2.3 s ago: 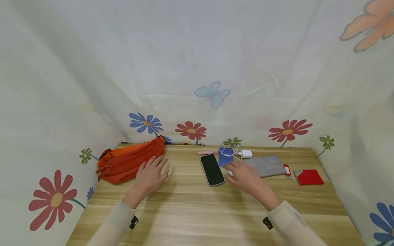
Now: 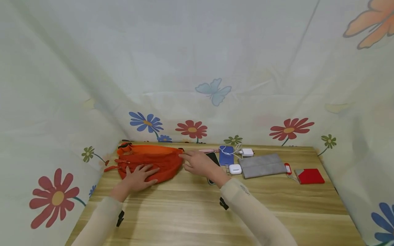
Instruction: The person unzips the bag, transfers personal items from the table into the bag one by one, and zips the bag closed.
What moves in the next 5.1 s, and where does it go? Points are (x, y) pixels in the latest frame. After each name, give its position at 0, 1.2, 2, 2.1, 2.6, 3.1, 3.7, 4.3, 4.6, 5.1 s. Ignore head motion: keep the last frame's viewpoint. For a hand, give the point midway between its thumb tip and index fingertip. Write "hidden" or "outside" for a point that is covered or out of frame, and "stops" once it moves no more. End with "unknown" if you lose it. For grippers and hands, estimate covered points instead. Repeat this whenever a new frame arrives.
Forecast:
orange waist bag: (148, 163) (168, 174) (174, 186) (174, 187) (175, 187) (175, 190) (178, 192) (177, 191) (177, 188) (178, 187)
left hand: (156, 172) (141, 161) (169, 152) (172, 155) (173, 156) (177, 154) (180, 152) (178, 152) stops
right hand: (178, 160) (175, 163) (184, 167) (182, 167) (180, 164) (181, 163) (183, 158) (185, 169) (189, 179) (194, 188)

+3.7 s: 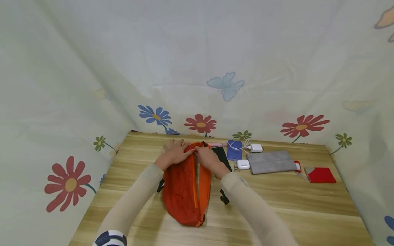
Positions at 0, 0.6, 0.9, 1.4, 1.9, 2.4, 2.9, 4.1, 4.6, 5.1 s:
orange waist bag: (186, 187) (185, 185) (185, 183) (187, 182) (187, 179) (187, 181) (186, 180) (182, 169) (181, 167) (180, 164)
left hand: (188, 146) (186, 147) (182, 146) (183, 146) (180, 145) (181, 145) (189, 167) (181, 157) (180, 153) (178, 149)
right hand: (191, 153) (193, 164) (197, 174) (202, 183) (211, 197) (210, 201) (214, 189) (235, 167) (237, 162) (234, 163)

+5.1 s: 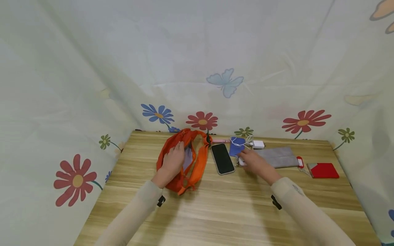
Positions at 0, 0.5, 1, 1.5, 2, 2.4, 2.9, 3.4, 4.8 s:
white earbuds case: (242, 161) (241, 161) (241, 161) (236, 157) (222, 153) (209, 154) (194, 157) (191, 162) hidden
left hand: (180, 146) (179, 150) (183, 158) (182, 153) (182, 147) (182, 149) (182, 148) stops
right hand: (235, 159) (238, 160) (238, 160) (230, 156) (216, 152) (202, 153) (188, 157) (187, 160) unknown

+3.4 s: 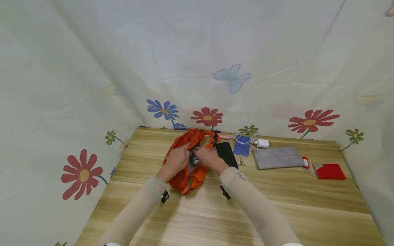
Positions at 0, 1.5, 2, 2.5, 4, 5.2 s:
white charger with cable: (257, 143) (257, 143) (257, 143) (257, 143) (257, 143) (250, 139)
left hand: (186, 145) (185, 144) (185, 144) (185, 146) (190, 153) (190, 153)

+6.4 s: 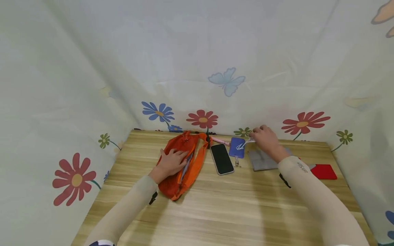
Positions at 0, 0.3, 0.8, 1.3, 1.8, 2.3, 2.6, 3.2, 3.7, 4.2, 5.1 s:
white charger with cable: (248, 142) (241, 154) (235, 163) (243, 169) (237, 185) (237, 191) (236, 190) (233, 192) (234, 189) (245, 187) (244, 193)
right hand: (247, 138) (239, 147) (228, 157) (237, 169) (230, 182) (225, 186) (225, 188) (227, 190) (230, 185) (237, 184) (240, 189)

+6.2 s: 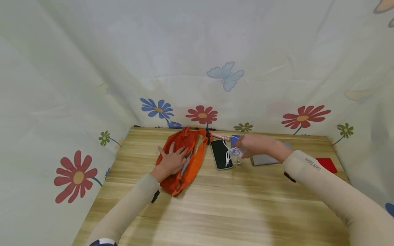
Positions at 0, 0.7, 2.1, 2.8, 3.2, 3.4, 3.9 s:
white charger with cable: (234, 153) (221, 146) (190, 153) (194, 142) (185, 148) (186, 147) (184, 141)
left hand: (184, 152) (183, 150) (183, 141) (178, 137) (178, 136) (179, 138) (174, 137)
right hand: (233, 153) (219, 146) (186, 156) (184, 143) (179, 151) (176, 152) (173, 149)

